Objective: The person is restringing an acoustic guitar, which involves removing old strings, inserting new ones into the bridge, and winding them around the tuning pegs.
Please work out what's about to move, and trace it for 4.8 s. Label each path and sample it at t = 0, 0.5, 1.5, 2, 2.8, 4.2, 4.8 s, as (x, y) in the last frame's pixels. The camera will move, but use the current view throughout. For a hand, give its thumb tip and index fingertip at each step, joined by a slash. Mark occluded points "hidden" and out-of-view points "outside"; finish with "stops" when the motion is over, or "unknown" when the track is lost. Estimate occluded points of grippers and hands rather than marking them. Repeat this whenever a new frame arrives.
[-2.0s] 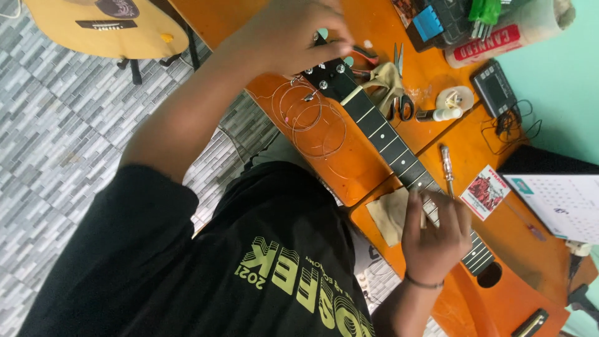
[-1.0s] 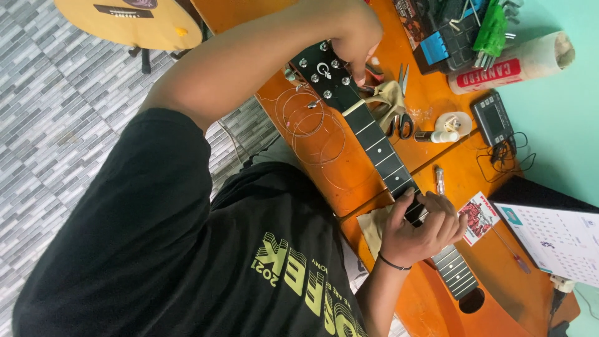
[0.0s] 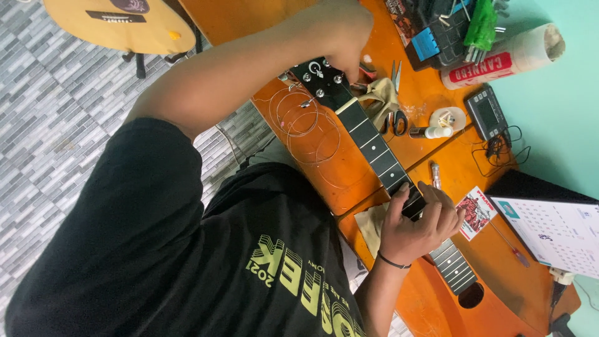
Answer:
left hand: (354, 82)/(334, 61) (356, 75)/(351, 80) (351, 75)/(349, 81) (350, 80)/(338, 70) (350, 75)/(340, 74) (355, 85)/(343, 82) (356, 87)/(343, 80)

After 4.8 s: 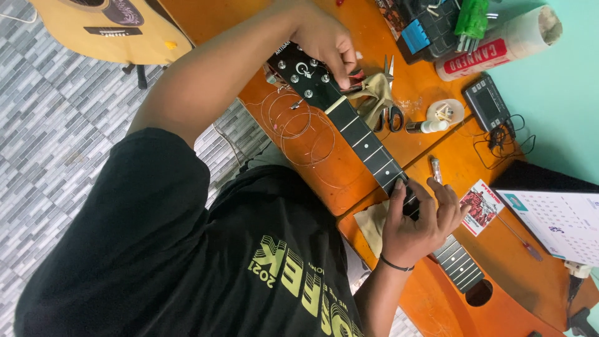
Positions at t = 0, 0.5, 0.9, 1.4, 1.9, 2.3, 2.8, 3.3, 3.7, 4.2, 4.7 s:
left hand: (346, 86)/(332, 80) (342, 79)/(332, 80) (352, 79)/(334, 74) (348, 77)/(337, 81) (339, 74)/(334, 78) (345, 81)/(329, 78) (342, 74)/(337, 78) (355, 74)/(337, 71) (344, 81)/(336, 76) stops
right hand: (402, 183)/(409, 184) (401, 181)/(408, 186) (401, 183)/(409, 194) (401, 183)/(409, 193) (400, 182)/(411, 186) (401, 183)/(410, 189) (400, 183)/(408, 190) (399, 183)/(404, 191) (400, 183)/(411, 188) (400, 186)/(411, 187) (398, 189)/(405, 204)

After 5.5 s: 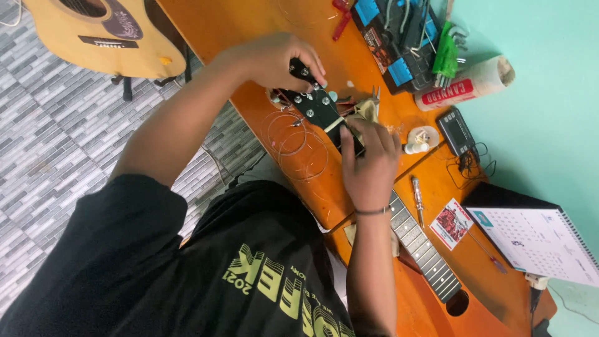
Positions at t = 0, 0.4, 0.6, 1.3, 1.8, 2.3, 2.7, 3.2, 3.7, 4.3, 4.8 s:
thin metal guitar string: (346, 120) (333, 102) (332, 100) (332, 101) (332, 101) (332, 101) (334, 102) (336, 106) (349, 125) (345, 115) (335, 101)
left hand: (312, 88)/(323, 85) (322, 92)/(327, 91) (322, 94)/(327, 93) (324, 99)/(320, 96) (323, 98)/(320, 97) (318, 90)/(317, 100) (322, 98)/(318, 97) (321, 100)/(317, 93) (324, 97)/(314, 95) (323, 92)/(318, 93) (318, 93)/(331, 86)
right hand: (345, 130)/(349, 124) (333, 106)/(332, 103) (333, 105)/(332, 103) (336, 105)/(335, 108) (336, 106)/(335, 110) (336, 107)/(337, 109) (339, 107)/(339, 111) (342, 114)/(344, 118) (356, 131)/(356, 135) (350, 120)/(351, 128) (340, 107)/(337, 110)

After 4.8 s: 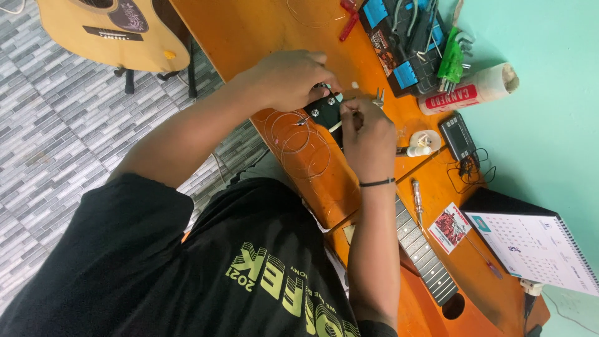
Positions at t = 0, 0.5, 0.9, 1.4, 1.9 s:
left hand: (326, 95)/(338, 89) (331, 88)/(329, 90) (320, 96)/(318, 94) (326, 94)/(343, 91) (328, 99)/(323, 97)

